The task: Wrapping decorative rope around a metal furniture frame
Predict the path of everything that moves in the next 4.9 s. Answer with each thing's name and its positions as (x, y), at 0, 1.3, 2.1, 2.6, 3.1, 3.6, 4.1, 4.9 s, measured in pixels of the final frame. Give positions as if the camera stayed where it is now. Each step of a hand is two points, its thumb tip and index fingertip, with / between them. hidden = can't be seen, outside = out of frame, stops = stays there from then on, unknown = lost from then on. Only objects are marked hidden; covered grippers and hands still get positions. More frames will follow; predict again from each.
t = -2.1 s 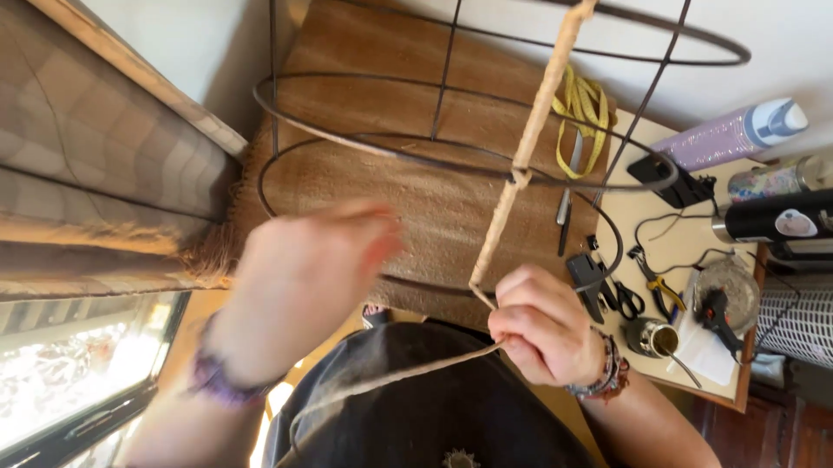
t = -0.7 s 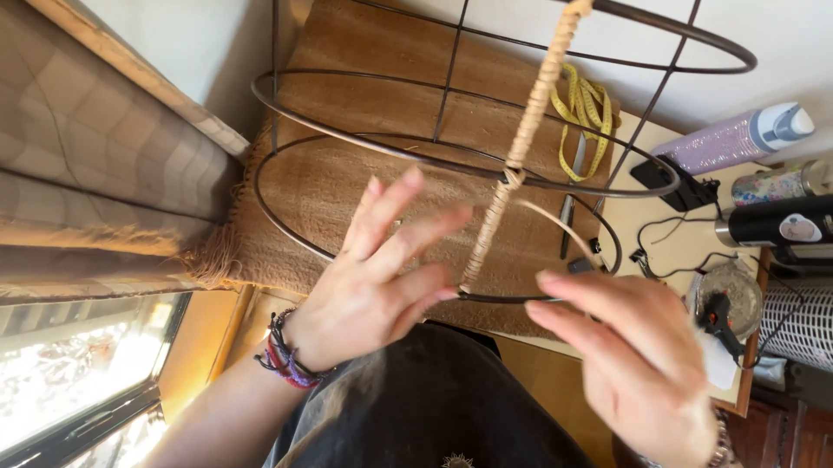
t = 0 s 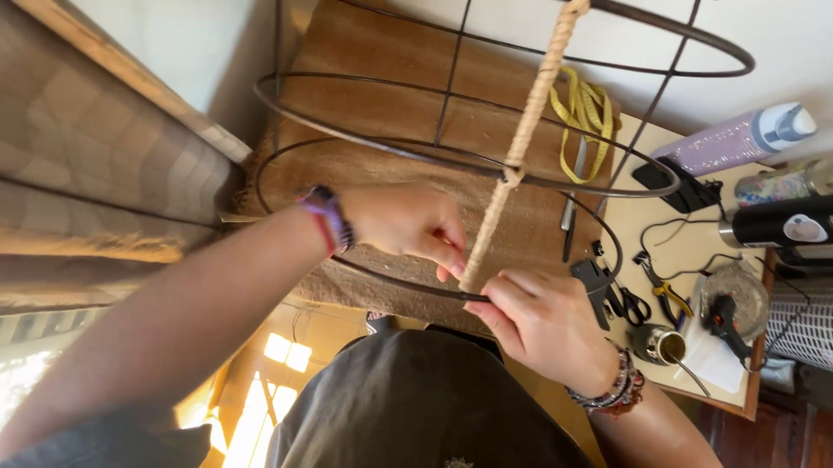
dark metal wire frame: (456, 140) (447, 136) (469, 123) (480, 132) (480, 135) (474, 141) (470, 141) (473, 152)
tan decorative rope: (487, 231) (480, 230) (495, 231) (539, 173) (524, 155) (509, 187) (491, 232) (503, 255)
left hand: (461, 281)/(457, 282) (457, 310)/(476, 315) (471, 339)/(456, 341) (504, 320)/(513, 268) (505, 297)/(502, 247) (503, 283)/(495, 288) (444, 349)/(419, 356) (507, 240)/(509, 222)
right hand: (471, 301)/(492, 306) (476, 307)/(478, 294) (489, 303)/(475, 290) (491, 319)/(492, 316) (498, 303)/(497, 312) (497, 306)/(515, 327) (486, 304)/(480, 295) (497, 327)/(468, 276)

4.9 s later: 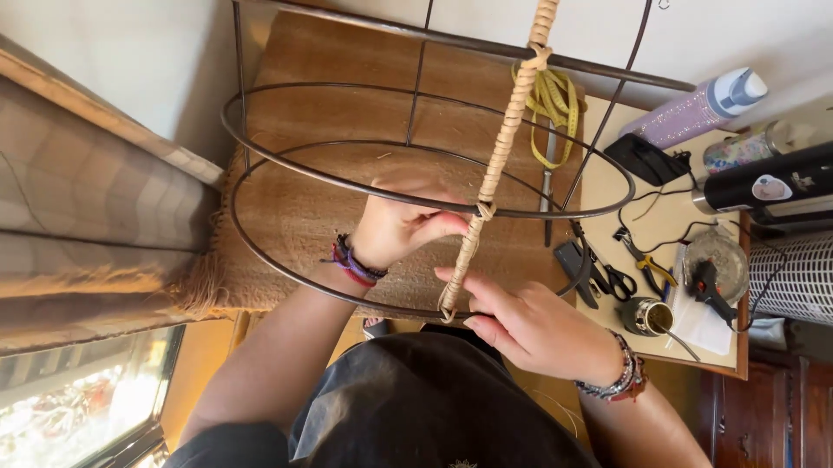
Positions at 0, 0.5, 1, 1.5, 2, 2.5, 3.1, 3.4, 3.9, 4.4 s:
dark metal wire frame: (429, 149) (431, 149) (438, 141) (465, 142) (498, 150) (545, 167) (552, 154) (529, 169) (529, 180) (509, 178)
tan decorative rope: (470, 247) (464, 253) (472, 235) (521, 239) (581, 241) (606, 237) (626, 245) (614, 256) (598, 270) (583, 270)
black binder clip: (577, 229) (577, 229) (577, 229) (577, 229) (577, 229) (577, 229) (702, 237) (654, 266) (580, 280) (562, 298)
left hand: (471, 232)/(472, 214) (409, 282)/(428, 281) (478, 222)/(493, 230) (520, 230)/(543, 246) (580, 220)/(591, 238) (598, 235)/(613, 240) (623, 245)/(635, 243) (614, 244)/(629, 241) (600, 254)/(620, 259) (587, 250)/(608, 255)
right hand: (473, 319)/(439, 271) (470, 326)/(437, 286) (485, 318)/(472, 301) (538, 309)/(529, 287) (621, 309)/(633, 266) (566, 247)/(580, 233) (724, 243)/(727, 234) (687, 267)/(670, 231) (590, 280)/(578, 267) (574, 300)/(559, 282)

